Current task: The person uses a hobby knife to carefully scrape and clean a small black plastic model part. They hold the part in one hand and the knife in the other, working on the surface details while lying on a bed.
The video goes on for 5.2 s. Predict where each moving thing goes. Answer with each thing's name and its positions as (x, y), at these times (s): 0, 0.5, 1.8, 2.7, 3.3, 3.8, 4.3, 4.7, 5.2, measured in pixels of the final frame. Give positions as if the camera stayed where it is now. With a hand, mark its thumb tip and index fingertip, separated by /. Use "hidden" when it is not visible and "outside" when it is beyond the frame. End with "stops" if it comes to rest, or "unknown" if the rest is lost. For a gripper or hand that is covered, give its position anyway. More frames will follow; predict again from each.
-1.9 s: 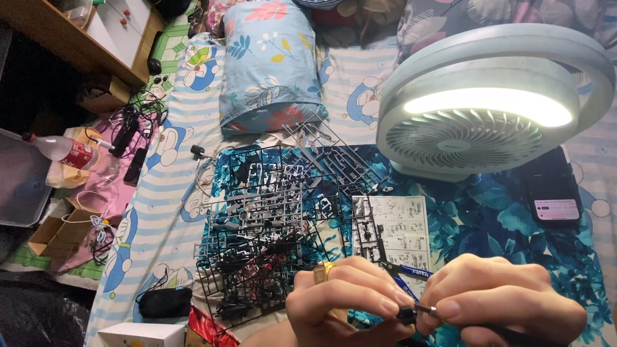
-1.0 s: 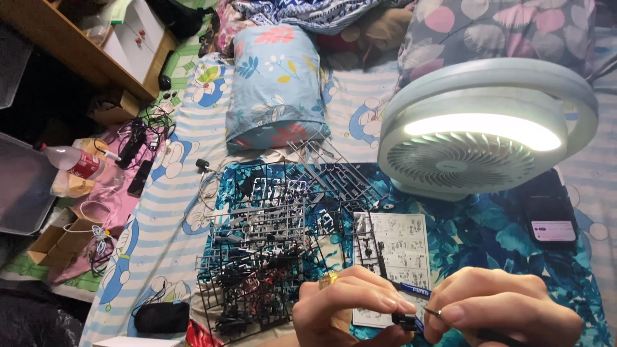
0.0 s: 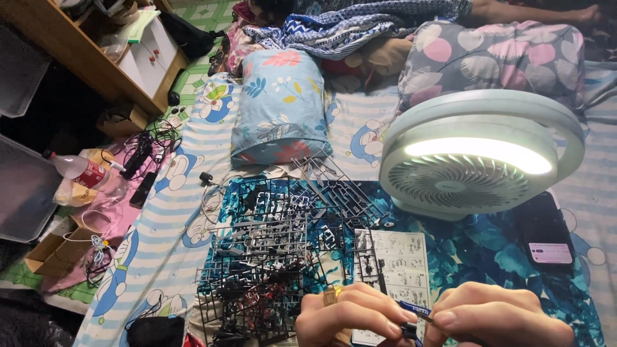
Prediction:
small black plastic model part: (408, 332) (402, 323) (402, 320) (412, 325) (407, 322) (359, 311) (424, 343) (463, 313) (464, 323)
hobby knife with dark handle: (439, 323) (439, 303) (451, 330) (463, 332) (466, 331) (468, 320) (470, 308) (547, 324) (535, 327)
left hand: (405, 336)/(390, 335) (395, 342)/(389, 303) (382, 315)/(373, 296) (402, 342)/(382, 319) (396, 344)/(374, 318) (358, 324)/(346, 306) outside/(359, 341) (420, 332)/(413, 314) outside/(438, 319)
right hand: (453, 341)/(438, 319) (447, 327)/(432, 317) outside/(411, 313) (432, 345)/(426, 324) (434, 325)/(433, 311) unknown

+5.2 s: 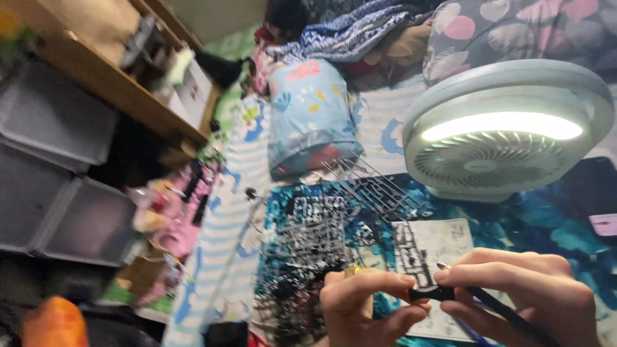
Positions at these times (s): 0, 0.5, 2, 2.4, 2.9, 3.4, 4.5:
small black plastic model part: (431, 294) (455, 313) (441, 311) (453, 317) (442, 321) (428, 316) (441, 321)
hobby knife with dark handle: (492, 304) (528, 322) outside outside outside outside (598, 327)
left hand: (426, 313)/(409, 287) (453, 332)/(426, 303) (428, 328)/(447, 296) (447, 335)/(453, 312) (434, 333)/(447, 313) (425, 331)/(445, 314) (445, 333)/(456, 313)
right hand: (447, 314)/(443, 287) (467, 331)/(466, 306) (521, 333)/(498, 312) outside/(484, 323) outside/(488, 328) (518, 345)/(485, 329) (531, 323)/(495, 322)

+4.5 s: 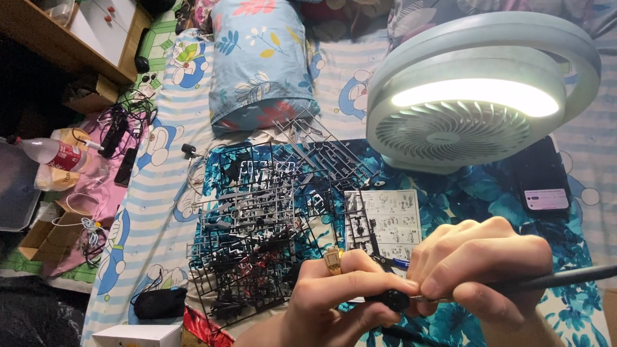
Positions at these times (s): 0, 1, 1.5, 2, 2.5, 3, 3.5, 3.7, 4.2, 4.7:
small black plastic model part: (391, 300) (381, 296) (377, 291) (384, 294) (388, 303) (388, 303) (387, 304) (389, 304) (389, 296) (387, 301)
hobby knife with dark handle: (525, 284) (519, 309) (512, 306) (501, 273) (504, 281) (504, 285) (503, 290) (509, 292) (519, 309) (483, 336)
left hand: (395, 311)/(407, 289) (379, 306)/(400, 278) (367, 312)/(381, 275) (362, 293)/(396, 280) (356, 290)/(409, 287) (354, 290)/(408, 289) (353, 291)/(407, 288) (354, 291)/(407, 287) (374, 307)/(391, 279) (384, 313)/(379, 291)
right hand: (458, 293)/(434, 294) (455, 316)/(431, 300) (469, 297)/(436, 282) (456, 284)/(439, 268) (454, 294)/(431, 287) (448, 298)/(427, 295) (445, 307)/(427, 305) (455, 311)/(437, 311) (465, 297)/(442, 286) (442, 331)/(422, 306)

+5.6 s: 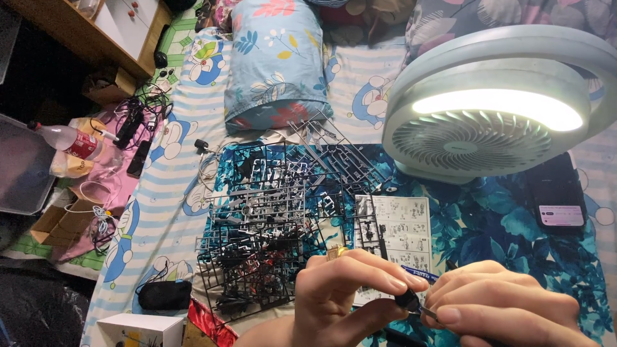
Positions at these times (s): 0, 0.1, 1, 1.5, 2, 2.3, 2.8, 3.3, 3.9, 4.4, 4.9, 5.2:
small black plastic model part: (408, 301) (407, 301) (407, 303) (408, 304) (411, 304) (407, 301) (404, 300) (400, 299) (399, 300) (398, 298) (395, 294) (392, 296)
hobby knife with dark handle: (492, 340) (491, 341) (457, 333) (455, 334) (455, 337) (455, 327) (427, 318) (419, 313) (418, 309) (416, 306) (426, 309) (432, 313)
left hand: (405, 317)/(391, 291) (406, 317)/(391, 292) (406, 318)/(392, 294) (407, 318)/(392, 294) (407, 316)/(395, 295) (406, 316)/(390, 294) (402, 316)/(384, 293) (400, 313)/(383, 291) (398, 313)/(383, 293) stops
right hand: (457, 340)/(438, 313) (455, 339)/(438, 313) (453, 340)/(434, 314) (453, 340)/(434, 314) (449, 342)/(434, 317) (448, 343)/(440, 313) (433, 340)/(427, 331) (428, 335)/(421, 330) (426, 331)/(420, 323) (419, 334)/(418, 323) (429, 329)/(427, 319) (433, 334)/(430, 313)

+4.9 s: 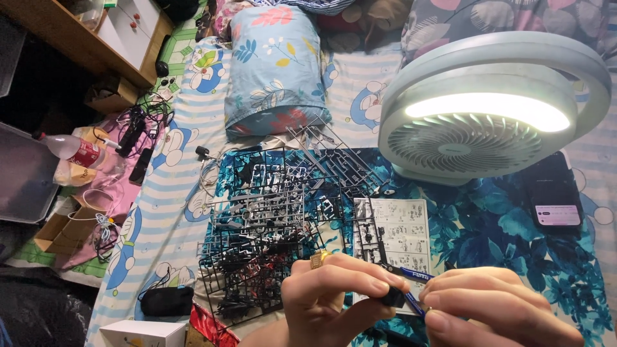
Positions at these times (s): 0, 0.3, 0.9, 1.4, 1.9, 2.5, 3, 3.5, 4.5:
hobby knife with dark handle: (422, 312) (429, 317) (483, 340) (480, 337) (478, 338) (477, 340) (475, 340) (474, 340) (468, 340)
left hand: (394, 311)/(379, 292) (390, 314)/(382, 291) (384, 306)/(388, 293) stops
right hand: (426, 332)/(423, 322) (430, 337)/(426, 316) (436, 339)/(427, 315) (431, 334)/(424, 312) (426, 335)/(425, 315) (429, 337)/(427, 317) (426, 337)/(425, 317) (426, 339)/(424, 316) (422, 342)/(418, 316)

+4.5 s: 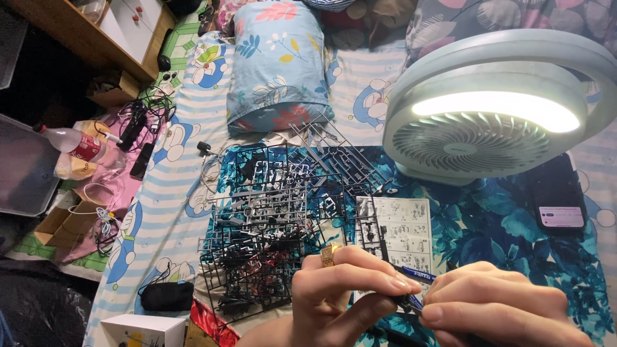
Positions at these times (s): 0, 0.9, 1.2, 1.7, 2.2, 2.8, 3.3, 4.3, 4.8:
small black plastic model part: (401, 302) (400, 299) (402, 299) (400, 298) (401, 301) (401, 300) (398, 296) (390, 288) (391, 288)
hobby knife with dark handle: (472, 339) (465, 341) (463, 340) (461, 339) (464, 340) (461, 341) (460, 339) (434, 331) (432, 332)
left hand: (395, 306)/(397, 293) (397, 302)/(392, 292) (399, 302)/(392, 293) (398, 301)/(391, 291) (400, 302)/(394, 293) (399, 300)/(393, 291) (397, 301)/(390, 287) (387, 299)/(389, 284) (387, 298)/(388, 282)
right hand: (426, 340)/(422, 314) (429, 337)/(427, 316) (426, 337)/(422, 315) (425, 336)/(423, 315) (427, 339)/(422, 315) (425, 337)/(419, 316) (426, 338)/(421, 315) (412, 327)/(414, 316) (412, 334)/(411, 320)

